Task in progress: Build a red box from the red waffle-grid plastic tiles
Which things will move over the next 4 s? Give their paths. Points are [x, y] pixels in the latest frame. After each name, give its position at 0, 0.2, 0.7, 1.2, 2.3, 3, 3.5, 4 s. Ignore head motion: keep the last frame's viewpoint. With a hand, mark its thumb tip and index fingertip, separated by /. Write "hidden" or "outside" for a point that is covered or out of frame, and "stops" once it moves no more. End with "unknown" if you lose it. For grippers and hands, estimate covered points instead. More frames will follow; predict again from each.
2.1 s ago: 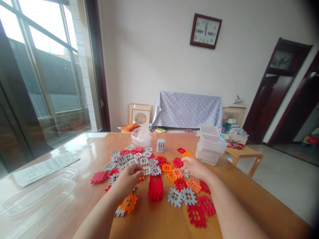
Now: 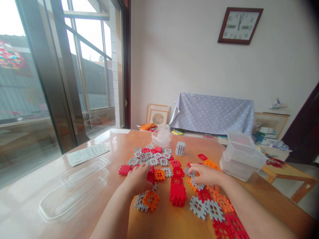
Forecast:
solid red waffle tile: [151, 176] [150, 176] [151, 173] [150, 174] [179, 176] [179, 187] stops
solid red waffle tile: hidden hidden hidden hidden [149, 165] hidden hidden [162, 174]
left hand: [149, 187]/[151, 171] [148, 186]/[150, 171] [145, 179]/[149, 174] [147, 179]/[147, 175] [176, 174]/[171, 175] [169, 170]/[166, 172] [157, 171]/[159, 170] [161, 170]/[160, 173]
right hand: [196, 181]/[189, 177] [192, 174]/[188, 172] [187, 184]/[183, 186] [188, 177]/[183, 176] [184, 185]/[177, 167] [189, 198]/[180, 185] [190, 186]/[182, 174] [189, 176]/[183, 169]

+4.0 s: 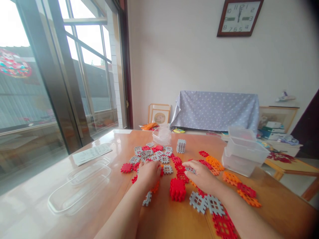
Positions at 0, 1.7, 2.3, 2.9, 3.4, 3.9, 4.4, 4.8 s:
solid red waffle tile: [161, 171] [176, 164] [179, 179] [177, 184] stops
left hand: [160, 167]/[160, 170] [171, 162]/[169, 165] [168, 162]/[167, 164] [172, 165]/[171, 171] [174, 164]/[177, 172] [175, 164]/[177, 172] [151, 155]/[153, 160] [154, 167]/[157, 167]
right hand: [188, 172]/[182, 166] [182, 175]/[180, 154] [186, 188]/[177, 171] [183, 201]/[174, 168] [181, 199]/[174, 168] [180, 199]/[173, 170] [184, 168]/[180, 163] [185, 168]/[181, 163]

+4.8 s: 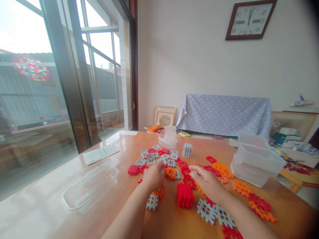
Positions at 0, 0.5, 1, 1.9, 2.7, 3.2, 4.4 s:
solid red waffle tile: [163, 151] [163, 151] [163, 151] [163, 151] [163, 151] [163, 151] [167, 158]
orange window tile: [170, 173] [176, 177] [180, 178] stops
left hand: [161, 170]/[164, 170] [164, 175]/[169, 166] [158, 168]/[159, 163] [159, 176]/[163, 176] [161, 175]/[161, 175] [166, 177]/[165, 176] [150, 168]/[151, 164]
right hand: [193, 174]/[189, 168] [193, 174]/[189, 170] [193, 175]/[189, 170] [169, 162]/[165, 157] [187, 169]/[185, 171] [176, 167]/[173, 159] [166, 162]/[166, 161]

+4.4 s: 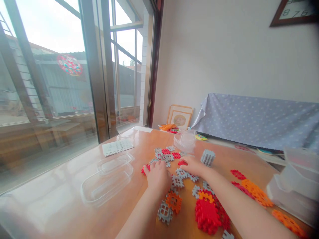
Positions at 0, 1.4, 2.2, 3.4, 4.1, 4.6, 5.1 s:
solid red waffle tile: [145, 170] [216, 186] [220, 206] [211, 212] [211, 212] [211, 212] hidden
solid red waffle tile: [183, 163] hidden hidden [185, 176] [183, 178] [215, 190] [217, 205]
left hand: [165, 171]/[166, 167] [199, 176]/[199, 172] [203, 180]/[198, 182] [183, 180]/[184, 170] [181, 182]/[181, 175] [205, 197]/[211, 183] [200, 179]/[201, 173]
right hand: [182, 167]/[182, 166] [218, 176]/[216, 176] [220, 217]/[212, 193] [226, 199]/[219, 186] [226, 196]/[220, 185] [225, 206]/[219, 179] [221, 217]/[213, 191]

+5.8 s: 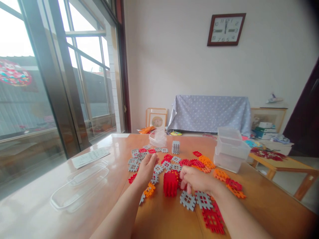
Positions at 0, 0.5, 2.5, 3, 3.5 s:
left hand: [157, 154]/[158, 158] [156, 152]/[159, 157] [157, 171]/[170, 168] [160, 168]/[173, 167] [162, 167]/[172, 168]
right hand: [185, 181]/[182, 180] [182, 175]/[181, 177] [177, 183]/[179, 194] [181, 190]/[182, 193] [181, 189]/[182, 193]

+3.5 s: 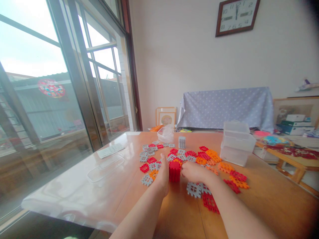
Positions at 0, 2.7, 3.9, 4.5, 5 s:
left hand: [164, 155]/[174, 157] [158, 167]/[152, 163] [143, 153]/[143, 150] [147, 152]/[148, 150] [147, 150]/[147, 147]
right hand: [183, 175]/[184, 178] [185, 163]/[188, 169] [184, 160]/[188, 166] [184, 161]/[186, 167] [184, 160]/[185, 165]

